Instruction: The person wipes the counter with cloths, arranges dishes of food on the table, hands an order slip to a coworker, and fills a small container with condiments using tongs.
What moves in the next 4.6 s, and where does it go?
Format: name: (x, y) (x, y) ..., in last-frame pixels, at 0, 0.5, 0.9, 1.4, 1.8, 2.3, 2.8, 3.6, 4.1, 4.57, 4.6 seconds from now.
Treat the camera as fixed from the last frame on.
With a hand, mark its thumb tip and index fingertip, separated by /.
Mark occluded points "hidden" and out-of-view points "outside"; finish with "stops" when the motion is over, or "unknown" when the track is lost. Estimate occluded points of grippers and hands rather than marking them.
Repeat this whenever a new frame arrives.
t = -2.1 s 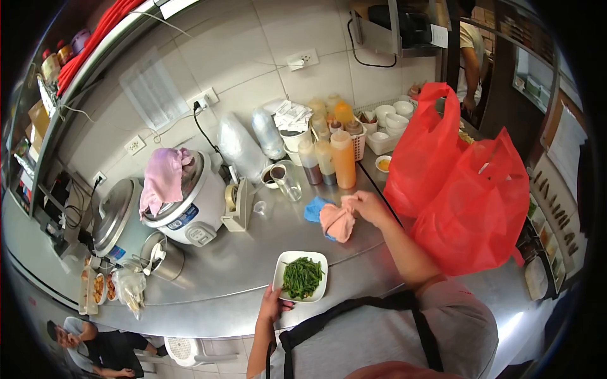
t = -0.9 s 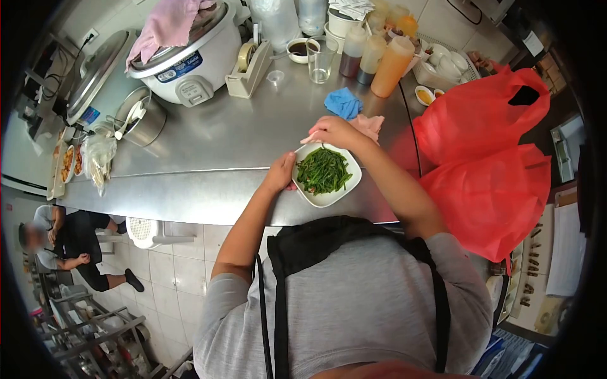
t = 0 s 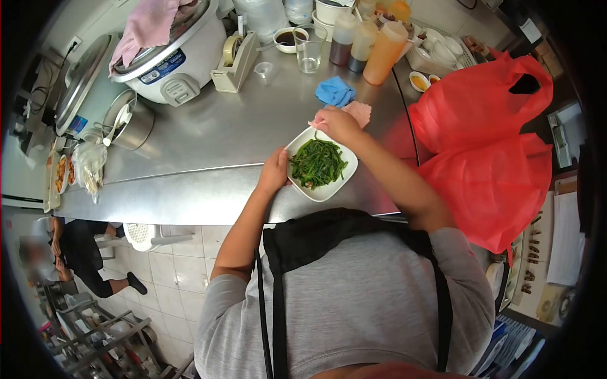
white square dish of greens: (319, 165) (321, 164) (323, 163) (327, 163) (329, 169) (326, 163) (325, 163) (324, 162) (317, 161) (333, 151) (337, 151)
left hand: (285, 150)/(292, 150) (295, 132)/(293, 134) (299, 133)/(298, 137) (294, 154)/(293, 160) (306, 139)/(303, 144) (296, 146)/(299, 157) (296, 153)/(300, 151) (294, 155)/(298, 148) (287, 164)/(290, 155) (296, 155)/(301, 144) (299, 154)/(304, 143)
right hand: (317, 123)/(322, 121) (335, 129)/(335, 129) (344, 131)/(347, 128) (334, 130)/(339, 127) (329, 132)/(332, 128) (333, 122)/(339, 124) (353, 135)/(354, 130) (353, 141)/(349, 140) (353, 133)/(354, 120) (382, 121)/(360, 110) (380, 120)/(356, 109)

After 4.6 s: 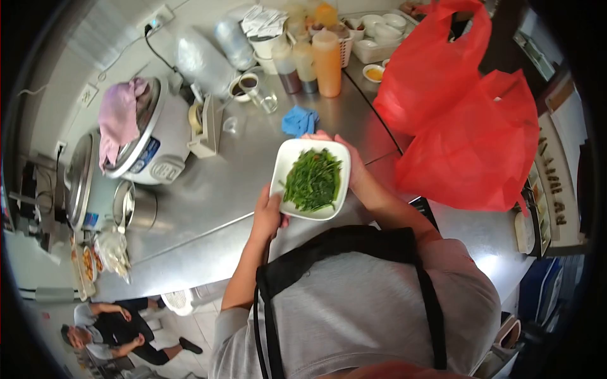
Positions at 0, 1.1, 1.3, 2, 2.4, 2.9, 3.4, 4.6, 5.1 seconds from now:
white square dish of greens: (311, 179) (238, 174) stops
peach-pink cloth: (318, 136) (297, 114) (284, 164) (319, 166) (354, 227) (487, 281) (508, 267) (521, 262) (520, 263)
blue cloth: (300, 121) (300, 142) (296, 198) (305, 190) (345, 244) (465, 286) (488, 273) hidden hidden
left hand: (277, 196)/(280, 183) (224, 194)/(226, 191) (225, 193)/(225, 191) (221, 225)/(219, 218) (225, 232)/(223, 226) (324, 221)/(307, 209) (336, 209)/(322, 198) (417, 182)/(412, 169) (416, 183)/(411, 169)
right hand: (335, 137)/(310, 136) (294, 140)/(284, 124) (286, 185)/(271, 171) (350, 163)/(322, 160) (355, 245)/(341, 235) (477, 295)/(480, 287) (498, 278)/(501, 271) (514, 263)/(521, 260) (514, 264)/(520, 261)

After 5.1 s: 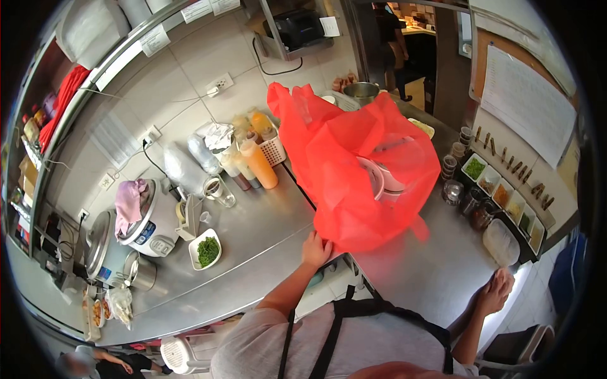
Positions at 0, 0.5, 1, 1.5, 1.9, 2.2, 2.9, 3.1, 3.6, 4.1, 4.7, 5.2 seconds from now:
peach-pink cloth: (502, 280) (502, 279) (503, 279) (504, 281) (501, 284) (495, 286) (495, 288) (497, 287) (496, 293) (496, 293) (496, 293) hidden
wooden clothespin: hidden hidden hidden hidden hidden hidden hidden hidden (488, 140) (482, 131) (406, 54) (194, 191)
left hand: (331, 241)/(324, 230) (330, 242)/(323, 232) (330, 241)/(322, 232) (329, 242)/(323, 233) (328, 243)/(320, 229) (324, 240)/(320, 226) (322, 239)/(322, 227) (321, 238)/(324, 229) (318, 234)/(327, 228) (336, 234)/(331, 222) (312, 241)/(303, 228) (223, 269)/(220, 262)
right hand: (494, 284)/(501, 277) (492, 287)/(500, 278) (492, 287)/(501, 278) (494, 286)/(501, 278) (492, 283)/(500, 278) (486, 285)/(495, 278) (486, 284)/(493, 278) (493, 278)/(506, 278) (487, 140)/(489, 136) (484, 129)/(484, 128) (426, 48)/(425, 38) (200, 182)/(202, 177)

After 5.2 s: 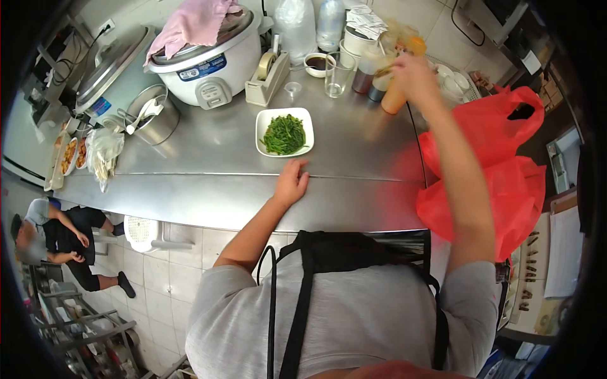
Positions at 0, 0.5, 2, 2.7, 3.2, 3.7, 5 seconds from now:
peach-pink cloth: hidden hidden (471, 328) (436, 317) (431, 365) (442, 338) (486, 273)
wooden clothespin: (384, 71) hidden hidden hidden (313, 107) stops
left hand: (310, 174)/(309, 162) (310, 176)/(310, 165) (423, 231)/(429, 214) (427, 231)/(428, 211) (393, 238)/(399, 221) (295, 204)/(302, 182) (519, 19)/(512, 12)
right hand: (396, 68)/(397, 64) (317, 104)/(323, 103) (473, 327)/(478, 329) (429, 332)/(443, 329) (433, 363)/(434, 367) (438, 337)/(445, 342) (476, 276)/(485, 277)

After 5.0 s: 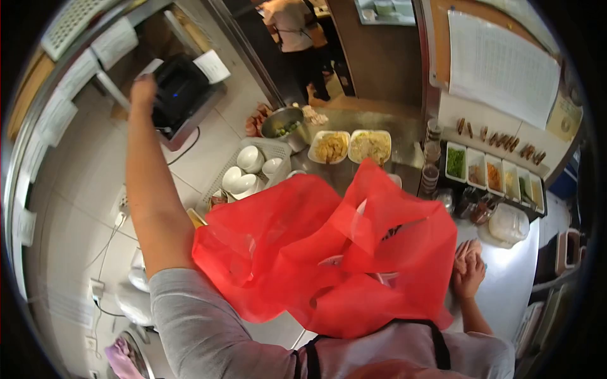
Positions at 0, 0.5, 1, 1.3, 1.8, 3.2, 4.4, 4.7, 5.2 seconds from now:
peach-pink cloth: (467, 254) (470, 253) (471, 272) stops
white order slip: (149, 69) (153, 62) (94, 207) (99, 373) hidden hidden hidden hidden hidden
white order slip: hidden hidden (120, 239) outside outside hidden hidden hidden hidden
left hand: (149, 73)/(146, 75) (137, 73)/(144, 66) (77, 253)/(84, 209) outside unknown
right hand: (460, 269)/(470, 255) (459, 268)/(470, 253) (426, 280)/(412, 238) (106, 376)/(112, 367) outside (30, 275)/(26, 244) unknown

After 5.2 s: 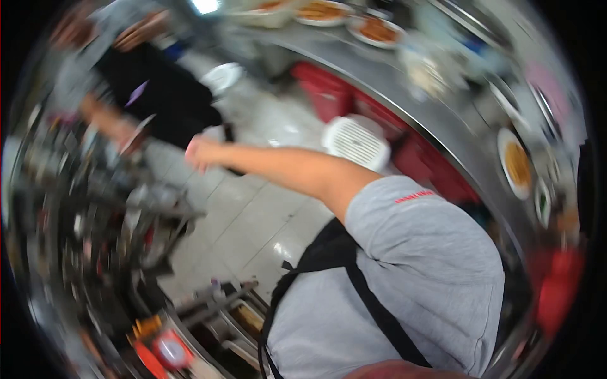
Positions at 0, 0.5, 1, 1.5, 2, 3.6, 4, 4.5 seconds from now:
round white plate with omelette: (515, 163) (515, 163) (515, 163) (516, 168) (528, 181) (519, 329) stops
left hand: (269, 318)/(272, 319) (252, 196)/(251, 195) (475, 166)/(474, 158) (505, 139)/(502, 144) (516, 148)/(514, 148) (536, 311)/(535, 309) stops
right hand: (190, 163)/(191, 162) (458, 236)/(456, 236) (499, 270)/(496, 266) (525, 202)/(522, 201) (528, 211)/(528, 206) (513, 353)/(511, 355) (522, 344)/(523, 343) (528, 339)/(528, 338)

